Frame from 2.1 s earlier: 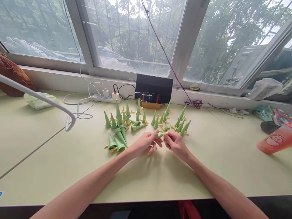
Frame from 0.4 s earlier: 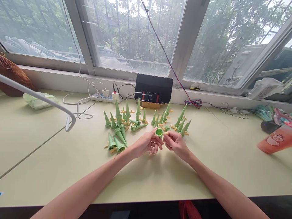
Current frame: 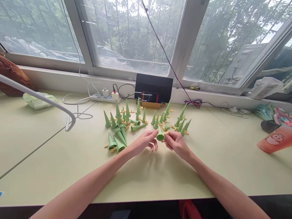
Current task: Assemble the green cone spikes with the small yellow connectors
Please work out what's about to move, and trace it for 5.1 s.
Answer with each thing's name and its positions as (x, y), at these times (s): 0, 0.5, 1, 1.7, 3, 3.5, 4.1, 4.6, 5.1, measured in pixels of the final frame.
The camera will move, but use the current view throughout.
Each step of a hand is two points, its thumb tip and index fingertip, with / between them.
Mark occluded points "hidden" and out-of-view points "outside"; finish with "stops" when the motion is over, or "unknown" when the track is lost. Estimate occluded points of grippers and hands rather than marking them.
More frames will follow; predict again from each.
left hand: (161, 131)/(163, 141) (162, 135)/(165, 130) (161, 135)/(165, 130) (161, 129)/(162, 142) (165, 133)/(161, 133) (157, 126)/(161, 148) (161, 132)/(163, 139) (163, 137)/(165, 129) (159, 128)/(159, 135)

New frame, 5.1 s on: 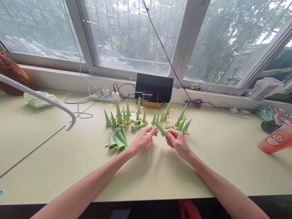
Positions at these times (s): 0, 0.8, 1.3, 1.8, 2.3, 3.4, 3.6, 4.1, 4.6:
green cone spike: (161, 130) (159, 138) (160, 137) (160, 137) (161, 139) (155, 134) (153, 134) stops
yellow valve connector: (167, 131) (164, 134) (165, 133) (164, 134) (164, 137) (160, 133) (156, 137) stops
left hand: (160, 127)/(159, 135) (162, 132)/(164, 142) (163, 134)/(165, 136) (163, 133)/(164, 132) (165, 136)/(166, 133) (159, 132)/(158, 127) (156, 135)/(156, 133) (158, 134)/(158, 131) (168, 151)/(160, 158)
right hand: (166, 131)/(169, 140) (163, 135)/(165, 143) (164, 134)/(165, 143) (161, 137)/(166, 143) (161, 141)/(167, 146) (165, 133)/(167, 140) (168, 130)/(170, 138) (175, 124)/(174, 127) (176, 133)/(176, 136)

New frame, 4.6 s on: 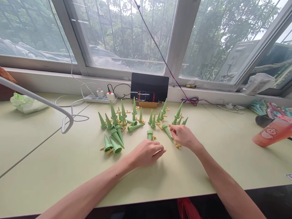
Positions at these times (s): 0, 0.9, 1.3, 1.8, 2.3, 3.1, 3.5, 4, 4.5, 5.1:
small yellow screw piece: hidden hidden hidden (159, 136) (159, 135) (159, 134) (158, 134) (160, 133) (163, 129) (162, 130)
left hand: (165, 150)/(157, 158) (165, 152)/(157, 159) (158, 140)/(157, 143) (159, 141)/(156, 142) (156, 136)/(158, 139) (157, 133)/(156, 138) (157, 133)/(156, 138) (155, 131)/(153, 136) (154, 139)/(153, 132) (152, 134)/(154, 127)
right hand: (173, 132)/(173, 135) (176, 137)/(175, 138) (167, 130)/(168, 132) (157, 136)/(160, 139) (160, 133)/(162, 136) (160, 133)/(160, 135) (159, 134)/(159, 136) (160, 132)/(161, 135) (165, 127)/(166, 130) (162, 130)/(164, 132)

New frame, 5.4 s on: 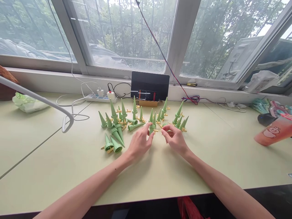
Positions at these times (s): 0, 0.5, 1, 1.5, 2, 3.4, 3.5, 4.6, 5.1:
right hand: (162, 130)/(163, 133) (161, 131)/(162, 133) (160, 133)/(160, 134) (159, 133)/(160, 134) (159, 133)/(160, 135) (160, 132)/(161, 136) (160, 131)/(161, 136) (159, 132)/(163, 140) (161, 130)/(162, 141)

